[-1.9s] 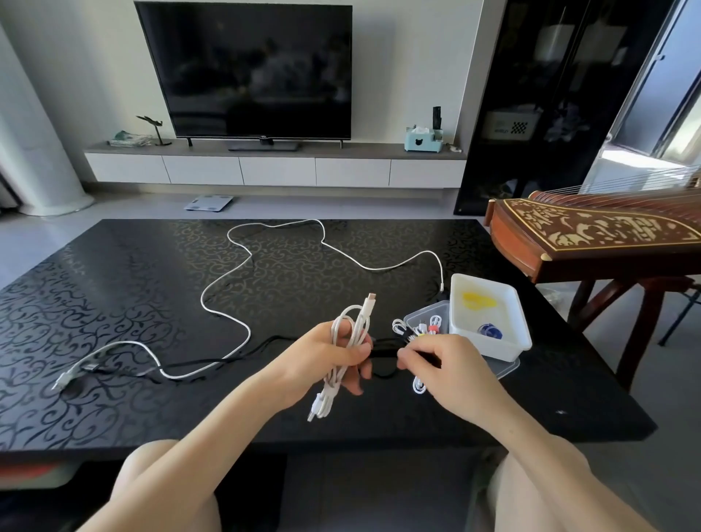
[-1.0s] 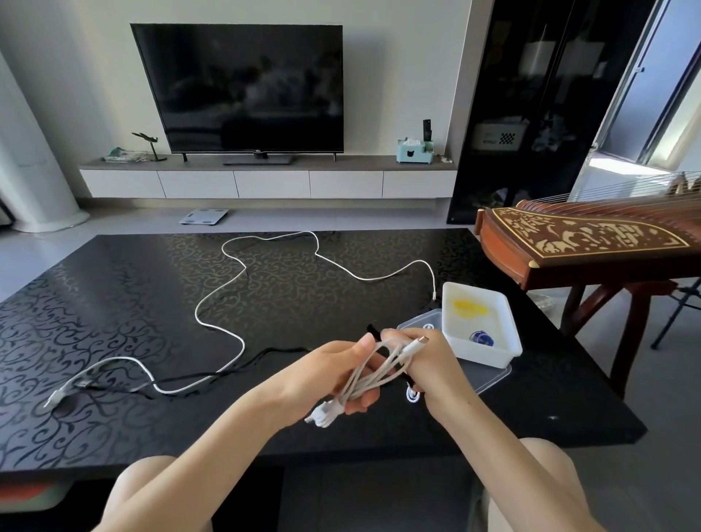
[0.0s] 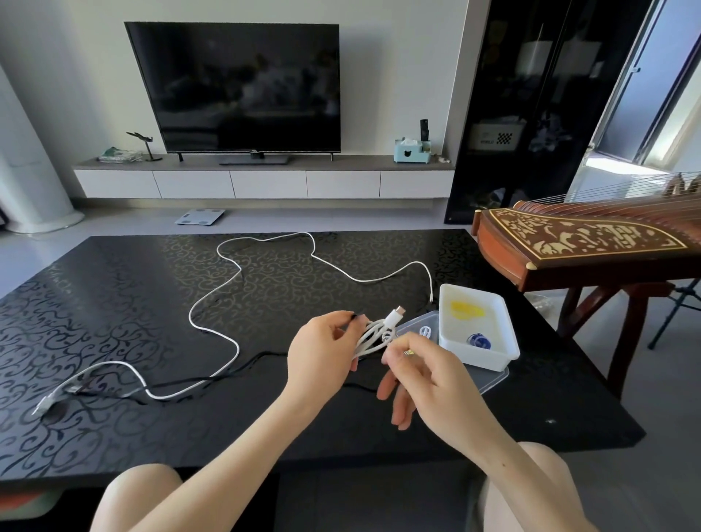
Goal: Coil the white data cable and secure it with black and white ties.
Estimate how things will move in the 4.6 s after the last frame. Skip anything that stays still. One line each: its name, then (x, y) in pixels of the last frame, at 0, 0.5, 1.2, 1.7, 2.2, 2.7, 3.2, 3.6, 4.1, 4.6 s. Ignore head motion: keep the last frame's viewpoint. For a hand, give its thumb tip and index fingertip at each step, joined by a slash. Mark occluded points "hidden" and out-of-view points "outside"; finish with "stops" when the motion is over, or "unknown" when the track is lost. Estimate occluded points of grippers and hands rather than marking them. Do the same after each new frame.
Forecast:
white data cable: (370, 338) (382, 354) (390, 359) (388, 357) (382, 353) (380, 363) (377, 369) (384, 373) stops
black cable tie: (356, 318) (393, 328) (401, 335) (400, 337) (394, 339) (387, 340) (383, 340) (382, 344) (391, 354) (401, 362)
left hand: (361, 311)/(372, 336) (382, 322)/(395, 324) (388, 330)/(404, 312) (390, 332)/(399, 320) (380, 335)/(390, 329) (381, 340)/(384, 345) (373, 339)/(378, 350) (372, 348)/(358, 371) (385, 352)/(385, 360) (403, 375)/(380, 387)
right hand: (386, 346)/(380, 365) (396, 337)/(378, 337) (402, 343)/(386, 357) (399, 343)/(390, 365) (395, 346)/(383, 364) (389, 343)/(374, 360) (386, 345)/(374, 366) (390, 347)/(384, 338) (397, 342)/(395, 345) (402, 324)/(397, 332)

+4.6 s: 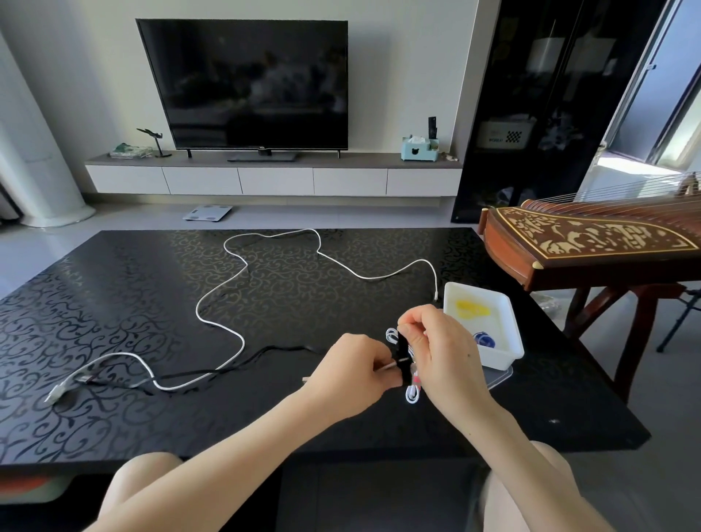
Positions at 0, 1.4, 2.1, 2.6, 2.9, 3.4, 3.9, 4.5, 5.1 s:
white data cable: (388, 366) (402, 327) (408, 317) (425, 302) (426, 296) (394, 323) (395, 322) (397, 338) (394, 366)
black cable tie: (403, 358) (413, 320) (418, 313) (414, 308) (417, 303) (408, 312) (409, 314) (411, 332) (411, 360)
left hand: (405, 370)/(382, 381) (400, 308)/(401, 315) (400, 301)/(399, 311) (401, 293)/(392, 306) (406, 291)/(405, 295) (395, 301)/(411, 317) (400, 304)/(414, 308) (407, 325)/(403, 333) (402, 352)/(394, 344)
right hand: (405, 319)/(400, 328) (441, 331)/(431, 328) (415, 326)/(412, 333) (413, 325)/(400, 319) (417, 316)/(409, 307) (406, 319)/(399, 316) (407, 330)/(417, 343) (423, 331)/(421, 347) (400, 376)/(399, 343)

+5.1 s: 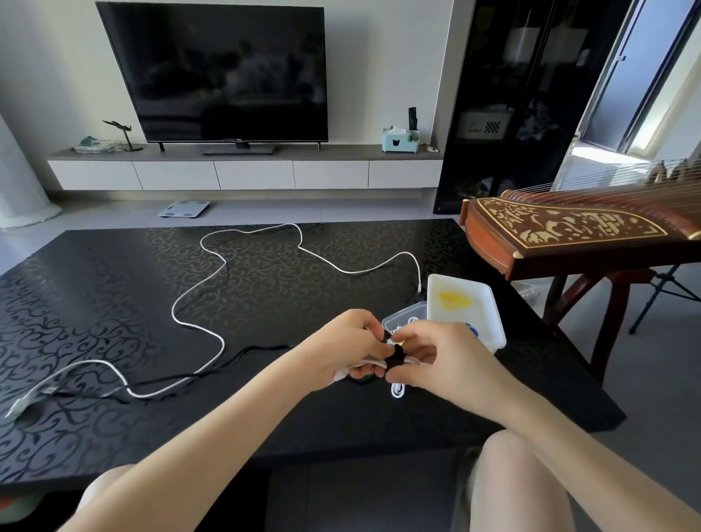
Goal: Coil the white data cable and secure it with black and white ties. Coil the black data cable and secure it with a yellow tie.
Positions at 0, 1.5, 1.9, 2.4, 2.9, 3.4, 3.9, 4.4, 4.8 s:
white data cable: (378, 363) (367, 343) stops
black cable tie: (395, 356) (412, 353) stops
black data cable: (250, 348) (250, 348) (290, 297) (240, 266) (234, 253) (323, 311) (313, 299) (309, 289) (304, 258)
left hand: (386, 348)/(377, 341) (301, 372)/(297, 370) (276, 290)/(278, 299) (241, 273)/(233, 292) (201, 252)/(213, 271) (308, 273)/(317, 298) (292, 305)/(298, 322) (280, 296)/(285, 314) (238, 257)/(255, 260)
right hand: (384, 374)/(382, 340) (352, 384)/(349, 382) (312, 293)/(306, 305) (340, 199)/(334, 215) (397, 203)/(392, 216) (327, 263)/(317, 260) (321, 274)/(320, 282) (334, 274)/(338, 268) (307, 278)/(292, 291)

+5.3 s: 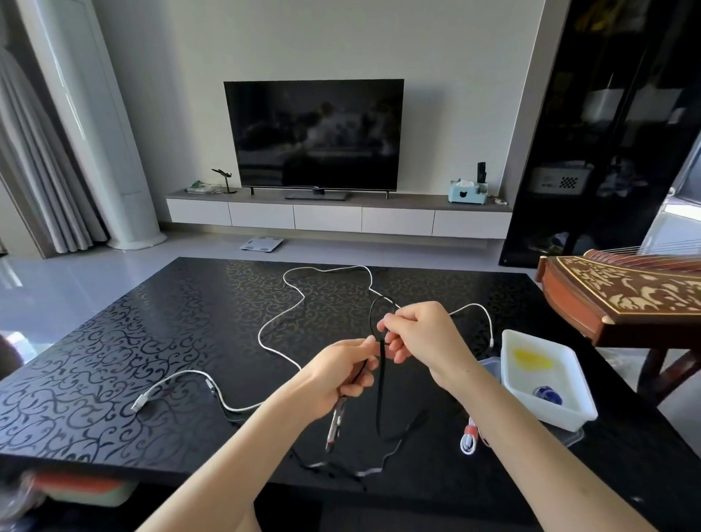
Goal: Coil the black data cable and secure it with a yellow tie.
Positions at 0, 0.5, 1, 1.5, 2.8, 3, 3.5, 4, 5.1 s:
black data cable: (380, 356) (366, 346) (335, 349) (291, 335) (367, 353) (372, 353) (383, 347) (387, 359) (366, 335)
left hand: (375, 338)/(391, 358) (366, 314)/(371, 339) (311, 270)/(329, 286) (251, 249)/(264, 270) (365, 329)/(378, 338) (370, 331)/(384, 339) (385, 352)/(394, 370) (403, 375)/(405, 378) (370, 291)/(378, 308)
right hand: (388, 319)/(378, 335) (381, 310)/(380, 335) (387, 367)/(377, 416) (415, 390)/(412, 409) (385, 324)/(377, 340) (386, 319)/(383, 340) (395, 340)/(388, 334) (405, 308)/(405, 326) (402, 312)/(390, 317)

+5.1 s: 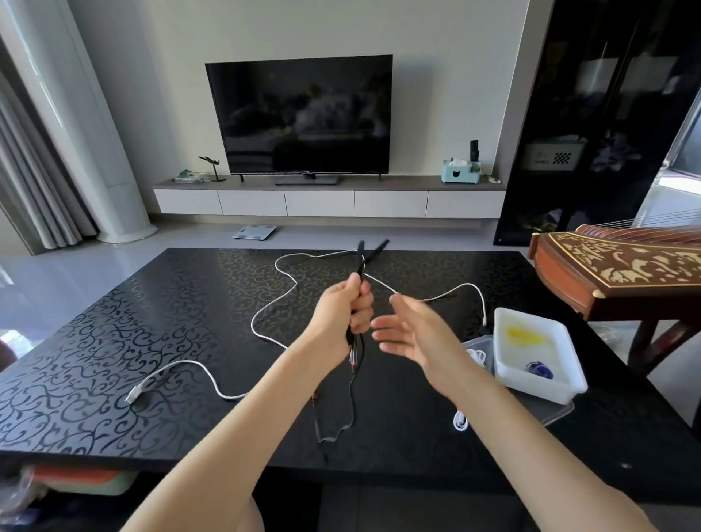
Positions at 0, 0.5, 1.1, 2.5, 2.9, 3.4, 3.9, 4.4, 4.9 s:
black data cable: (356, 318) (313, 292) (358, 324) (363, 324) (340, 321) (369, 323) (376, 340) (386, 367) (379, 353)
left hand: (357, 274)/(365, 291) (304, 248)/(313, 271) (370, 325)/(360, 348) (370, 313)/(377, 333) (336, 281)/(343, 293) (371, 305)/(373, 329) (383, 323)/(380, 356) (397, 346)/(400, 385) (383, 333)/(393, 352)
right hand: (390, 294)/(378, 299) (387, 348)/(384, 355) (387, 270)/(391, 298) (388, 289)/(379, 305) (391, 378)/(349, 361) (374, 322)/(382, 320) (370, 338)/(373, 321) (391, 344)/(391, 340) (395, 318)/(413, 306)

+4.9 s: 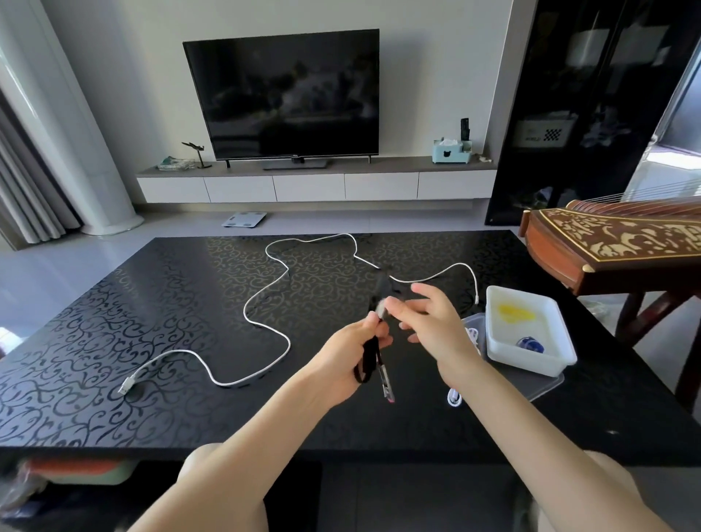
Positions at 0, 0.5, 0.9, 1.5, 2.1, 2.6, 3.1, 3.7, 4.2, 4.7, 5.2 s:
black data cable: (372, 335) (371, 313) (378, 325) (379, 349) (419, 363) (414, 337) (404, 317) (386, 323) (366, 331) (341, 345) (314, 344)
yellow cable tie: (509, 312) (509, 312) (509, 312) (509, 312) (509, 312) (509, 312) (503, 310) (447, 289) (394, 308) (367, 335) (342, 328)
yellow cable tie: (521, 316) (521, 316) (521, 316) (521, 316) (521, 316) (521, 316) (504, 316) (475, 332) (424, 351) (412, 394) (404, 396)
left hand: (375, 314)/(386, 332) (370, 296)/(383, 316) (376, 308)/(387, 329) (361, 335)/(376, 363) (418, 361)/(422, 352) (409, 322)/(402, 340) (404, 291)/(415, 304) (390, 296)/(400, 304) (369, 299)/(394, 303) (337, 312)/(344, 328) (318, 311)/(325, 320)
right hand: (387, 299)/(405, 286) (362, 329)/(362, 324) (371, 339)/(370, 354) (387, 368)/(387, 376) (402, 373)/(409, 381) (488, 329)/(482, 334) (516, 312)/(513, 318) (457, 295)/(442, 293) (403, 314)/(388, 310) (391, 384)/(381, 362) (392, 342)/(382, 320)

